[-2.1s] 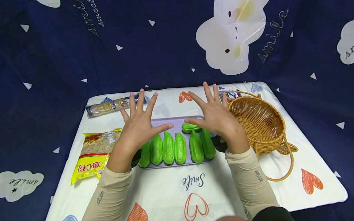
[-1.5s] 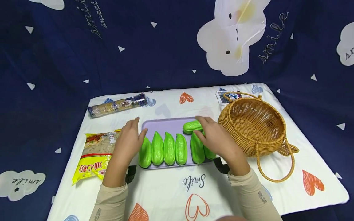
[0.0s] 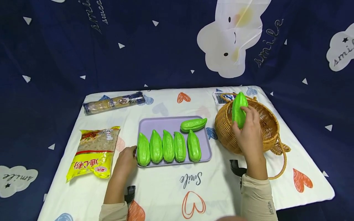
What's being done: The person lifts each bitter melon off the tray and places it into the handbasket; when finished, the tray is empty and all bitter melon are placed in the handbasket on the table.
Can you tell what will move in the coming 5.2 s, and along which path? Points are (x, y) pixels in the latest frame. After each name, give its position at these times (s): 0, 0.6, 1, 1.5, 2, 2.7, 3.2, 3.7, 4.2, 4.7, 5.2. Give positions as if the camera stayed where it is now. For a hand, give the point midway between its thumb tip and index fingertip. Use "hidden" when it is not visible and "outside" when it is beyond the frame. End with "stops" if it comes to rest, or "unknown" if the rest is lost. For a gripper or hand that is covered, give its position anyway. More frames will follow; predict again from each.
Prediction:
green bitter melon: (240, 110) (245, 122) (248, 130) stops
green bitter melon: (194, 146) (194, 146) (194, 146) (192, 146) (192, 144) (208, 124) (241, 111) (238, 119) stops
right hand: (235, 115) (234, 117) (209, 129) (189, 148) (189, 148) (206, 130) (237, 116) (236, 119) (206, 128) (183, 151) (178, 152)

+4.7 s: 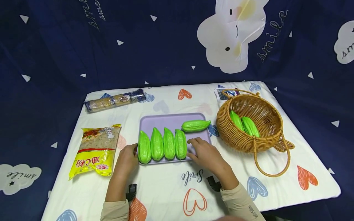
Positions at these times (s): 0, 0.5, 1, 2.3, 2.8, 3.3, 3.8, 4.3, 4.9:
green bitter melon: (180, 144) (180, 144) (180, 144) (239, 109) (238, 113) (238, 121) stops
green bitter melon: (169, 144) (169, 144) (169, 144) (169, 144) (169, 144) (169, 144) (172, 144) (171, 144) (177, 136)
right hand: (184, 149) (179, 150) (177, 147) (238, 115) (236, 118) (213, 124) (170, 150) (168, 151) (177, 145)

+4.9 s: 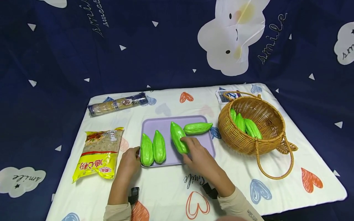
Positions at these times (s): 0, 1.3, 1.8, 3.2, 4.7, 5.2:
green bitter melon: (179, 138) (239, 121) (242, 124) stops
green bitter melon: (159, 147) (159, 147) (159, 147) (159, 148) (194, 121) (238, 110)
right hand: (179, 147) (239, 123) (214, 127) (156, 159) (194, 136) (237, 123)

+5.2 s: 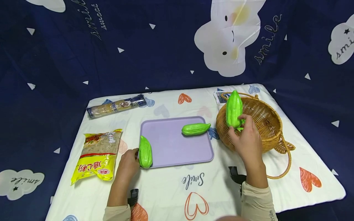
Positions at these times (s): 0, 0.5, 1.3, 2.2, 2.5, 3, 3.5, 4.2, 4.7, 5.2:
green bitter melon: (234, 110) (239, 112) (251, 130) stops
green bitter melon: (145, 152) (145, 152) (145, 152) (145, 152) (146, 151) (148, 151) (194, 119) (241, 117) (239, 122) (239, 122)
right hand: (234, 122) (238, 123) (191, 132) (139, 163) (139, 163) (147, 157) (193, 127) (241, 121) (212, 120) (187, 130)

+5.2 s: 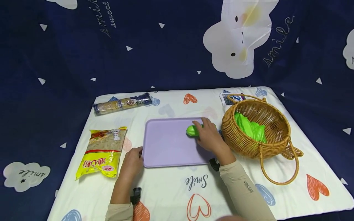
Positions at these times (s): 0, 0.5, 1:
green bitter melon: (197, 131) (197, 130) (208, 119)
right hand: (192, 131) (197, 128) (205, 122)

